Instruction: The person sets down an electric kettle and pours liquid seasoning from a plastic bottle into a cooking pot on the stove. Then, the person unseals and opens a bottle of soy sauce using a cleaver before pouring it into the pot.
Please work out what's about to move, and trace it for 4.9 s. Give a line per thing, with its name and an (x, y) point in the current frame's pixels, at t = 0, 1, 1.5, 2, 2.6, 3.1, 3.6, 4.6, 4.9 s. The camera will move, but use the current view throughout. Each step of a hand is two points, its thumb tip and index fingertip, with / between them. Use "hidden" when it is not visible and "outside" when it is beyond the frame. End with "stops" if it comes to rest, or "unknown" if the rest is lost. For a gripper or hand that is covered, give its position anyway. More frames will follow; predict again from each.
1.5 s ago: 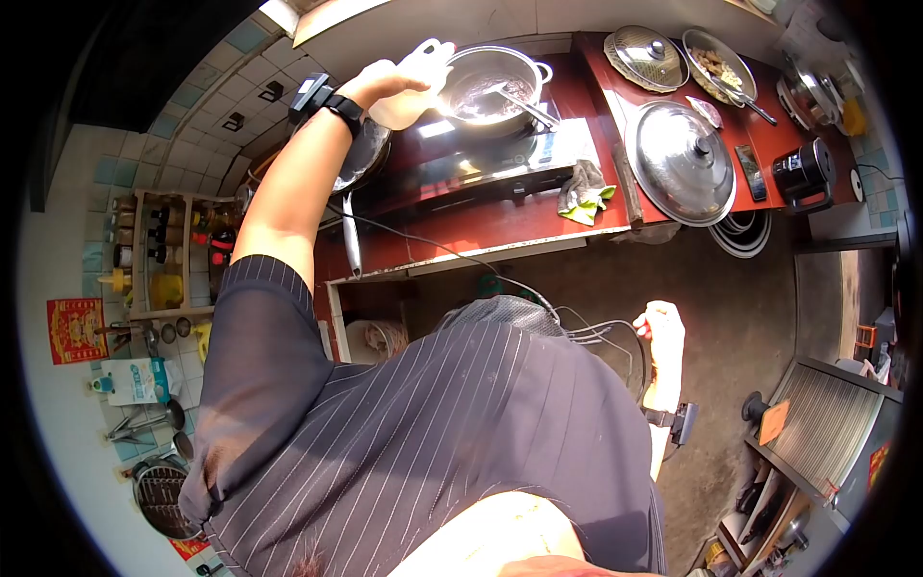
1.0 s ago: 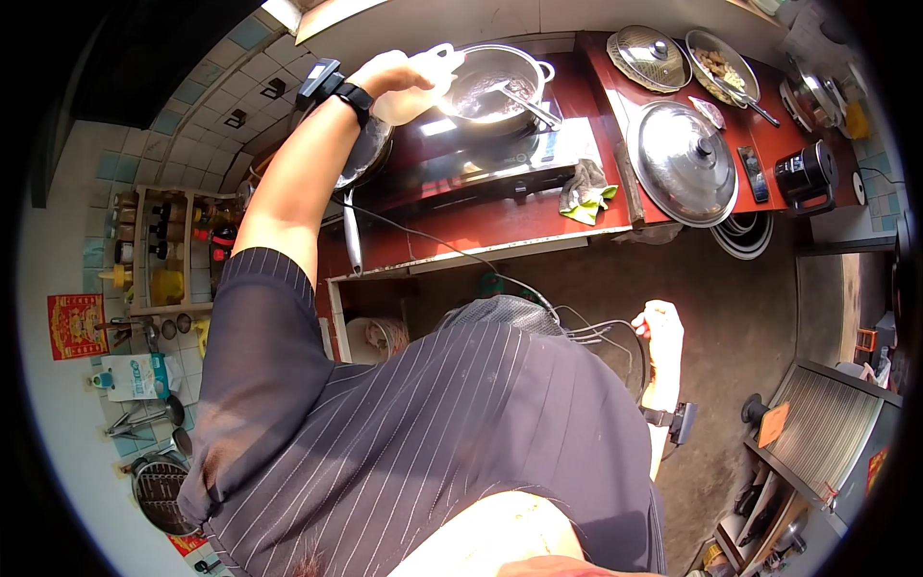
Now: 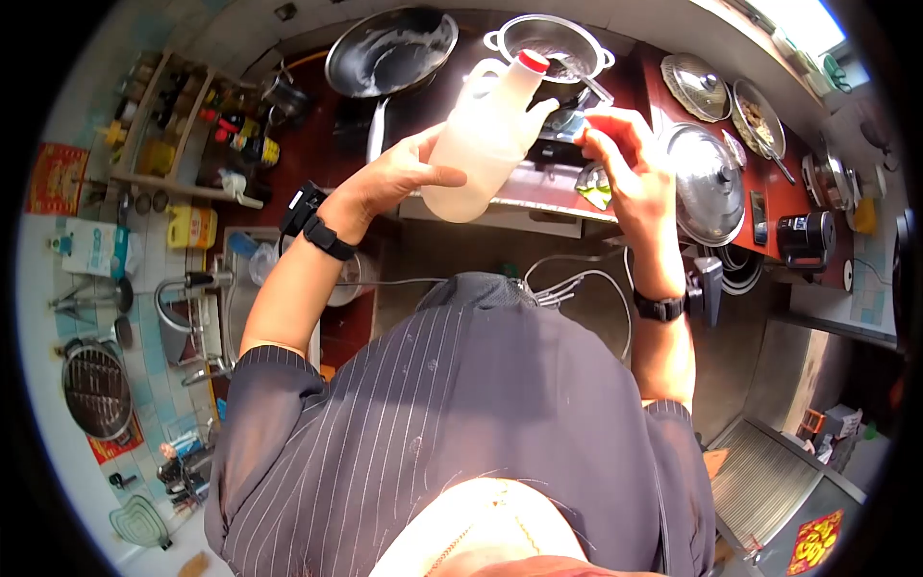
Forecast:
white translucent plastic jug with red cap: (483, 143) (353, 363) (367, 348) (338, 288) hidden hidden hidden hidden hidden
large dark plastic bottle with yellow label and red handle: (239, 127) (239, 127) (239, 127) (239, 127) (239, 127) (239, 127) (235, 127) (221, 132) (210, 122)
left hand: (468, 180)/(483, 131) (325, 351)/(365, 345) (370, 369)/(377, 333) (322, 302)/(341, 306) (273, 222)/(283, 217) (198, 166)/(201, 159) (222, 123)/(224, 127) (203, 136)/(205, 136) (189, 127)/(192, 127)
right hand: (590, 136)/(589, 117) (355, 307)/(368, 307) (378, 303)/(400, 306) (460, 294)/(468, 301) (441, 247)/(443, 254) (473, 175)/(475, 184) (456, 166)/(458, 177) (438, 163)/(439, 174) (433, 162)/(433, 171)

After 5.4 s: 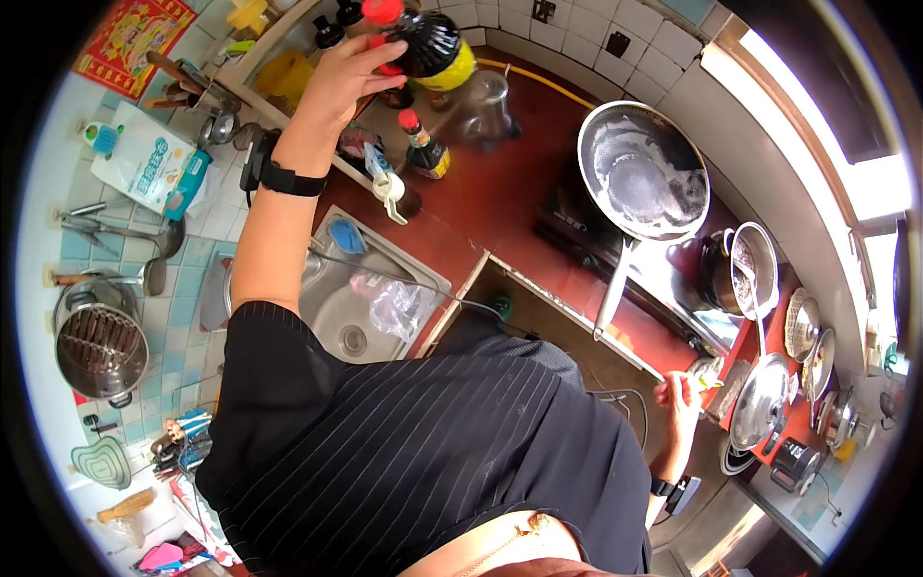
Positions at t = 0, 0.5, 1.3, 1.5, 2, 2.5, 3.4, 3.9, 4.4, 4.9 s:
large dark plastic bottle with yellow label and red handle: (428, 48) (697, 341) (681, 419) (674, 406) (664, 376) (708, 356) (724, 346) (714, 334) (726, 346) (727, 351)
left hand: (395, 45)/(400, 38) (706, 349)/(700, 324) (691, 420)/(682, 412) (687, 405)/(677, 397) (686, 382)/(673, 374) (731, 360)/(735, 335) (760, 321)/(749, 320) (753, 302)/(740, 306) (766, 314)/(750, 319) (772, 322)/(755, 327)
right hand: (674, 373)/(666, 376) (733, 427)/(739, 415) (724, 433)/(737, 421) (722, 421)/(733, 410) (727, 397)/(729, 386) (735, 407)/(732, 400) (730, 433)/(728, 427) (732, 431)/(730, 426) (732, 411)/(726, 413) (718, 387)/(702, 366)

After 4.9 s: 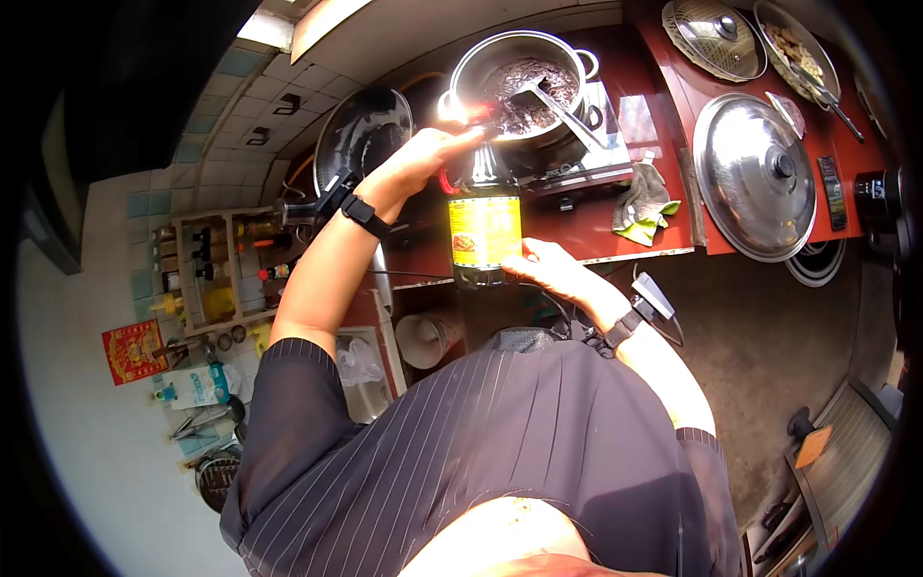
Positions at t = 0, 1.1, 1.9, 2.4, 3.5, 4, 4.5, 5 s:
large dark plastic bottle with yellow label and red handle: (485, 216) (467, 204) (465, 200) (461, 203) (446, 201) (446, 201) (450, 197) (449, 172)
left hand: (485, 131)/(480, 160) (486, 122)/(471, 147) (471, 122)/(449, 144) (460, 122)/(440, 149) (450, 118)/(431, 146) (447, 121)/(432, 149) (452, 120)/(435, 148) (433, 107)/(427, 133)
right hand: (500, 266)/(498, 251) (474, 236)/(463, 237) (473, 231)/(459, 235) (469, 236)/(455, 237) (459, 236)/(442, 234) (457, 239)/(445, 236) (460, 233)/(452, 235) (461, 219)/(466, 196)

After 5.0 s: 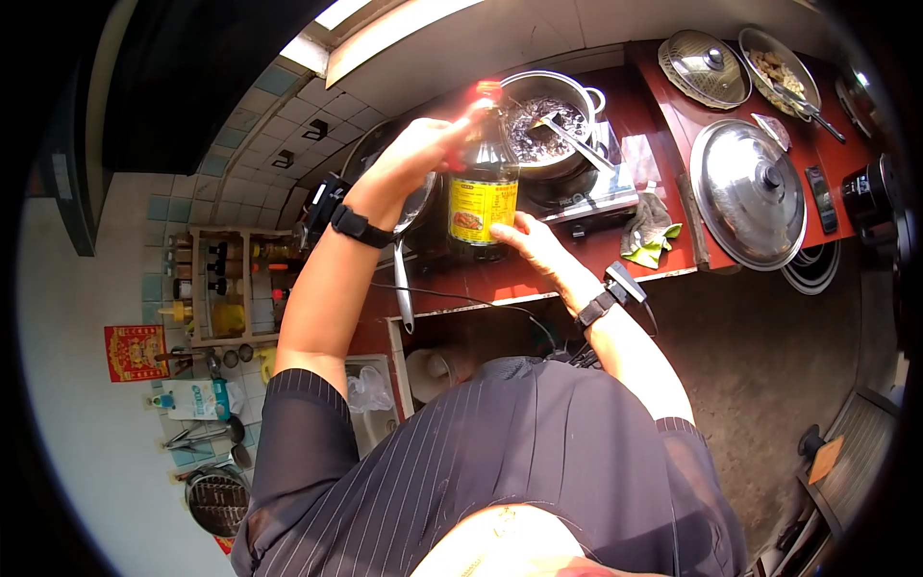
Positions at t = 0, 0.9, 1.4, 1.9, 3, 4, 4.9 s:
large dark plastic bottle with yellow label and red handle: (483, 185) (423, 337) (413, 424) (387, 449) (243, 322) (287, 281) (289, 288)
left hand: (474, 125)/(468, 147) (394, 343)/(402, 340) (389, 440)/(399, 430) (368, 462)/(369, 456) (217, 325)/(226, 327) (268, 283)/(274, 285) (286, 300)/(282, 300)
right hand: (491, 229)/(493, 213) (381, 337)/(363, 301) (384, 446)/(345, 415) (368, 462)/(352, 448) (315, 327)/(321, 324) (326, 321)/(335, 321) (331, 305)/(339, 303)

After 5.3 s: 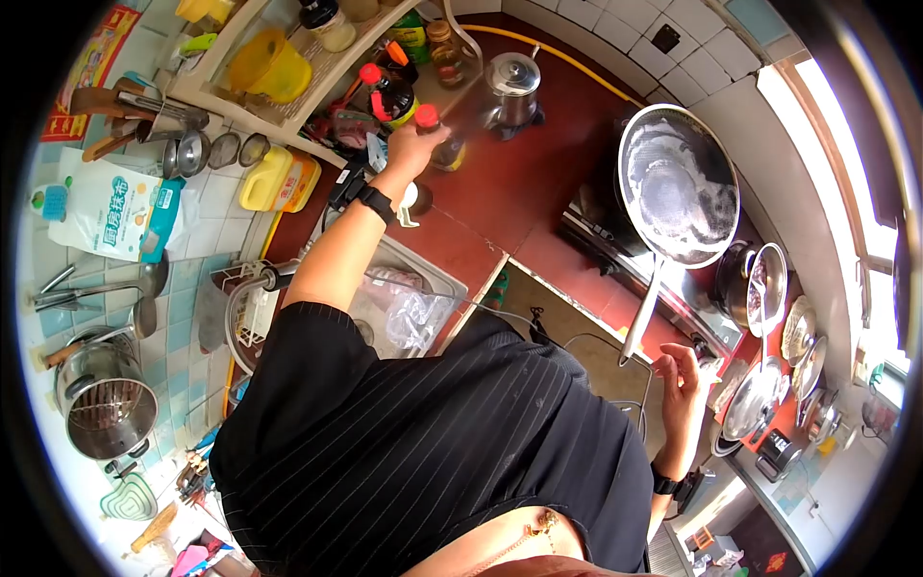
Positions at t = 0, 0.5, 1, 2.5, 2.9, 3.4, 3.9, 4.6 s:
dark glass soy sauce bottle with red cap: (443, 144) (441, 139) (527, 215) (492, 154) stops
sauce bottle with gold cap and orange-green label: (446, 55) (446, 55) (446, 55) (446, 55) (446, 55) (445, 58) (479, 42) (638, 410)
left hand: (448, 131)/(437, 127) (442, 115)/(431, 113) (549, 183)/(541, 169) (511, 141)/(493, 135) (444, 68)/(430, 55) (452, 32)/(426, 32) outside (682, 435)/(697, 406)
right hand: (669, 353)/(665, 350) (670, 362)/(665, 358) (633, 352)/(640, 335) (663, 377)/(664, 367) (667, 374)/(666, 365) (661, 385)/(661, 376) (667, 382)/(667, 373) (694, 463)/(704, 445)

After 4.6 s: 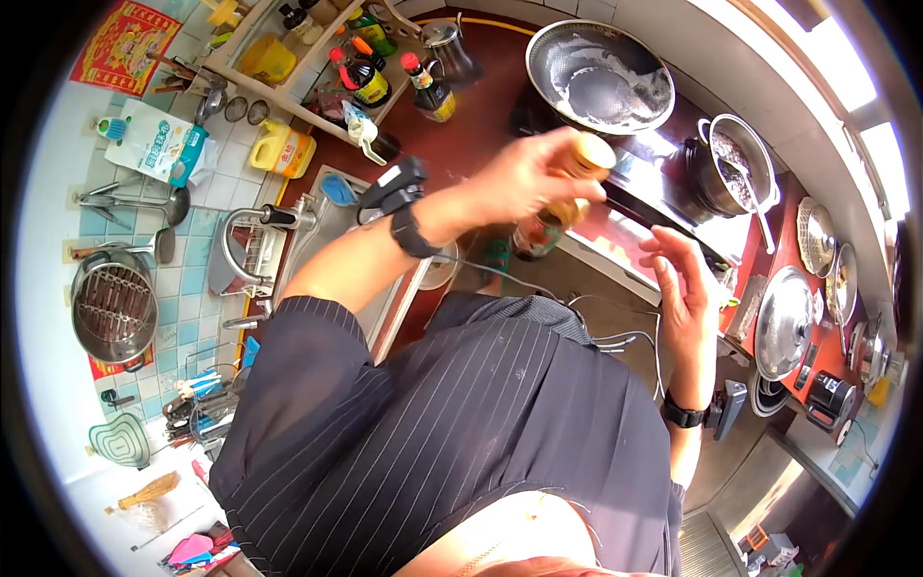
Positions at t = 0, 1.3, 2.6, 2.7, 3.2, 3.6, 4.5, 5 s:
dark glass soy sauce bottle with red cap: (431, 92) (431, 92) (436, 89) (455, 89) (572, 237) (565, 307) (546, 261) (547, 252)
sauce bottle with gold cap and orange-green label: (555, 209) (391, 50) stops
left hand: (595, 192)/(604, 161) (390, 36)/(372, 33) (457, 67)/(448, 59) (480, 71)/(463, 60) (614, 257)/(614, 228) (613, 337)/(618, 312) (607, 297)/(599, 261) (598, 272)/(611, 233)
right hand: (657, 260)/(659, 231) (606, 189)/(607, 190) (593, 164)/(590, 158) (582, 138)/(588, 123) (665, 195)/(675, 226) (675, 298)/(686, 314) (640, 297)/(673, 283) (656, 272)/(671, 216)

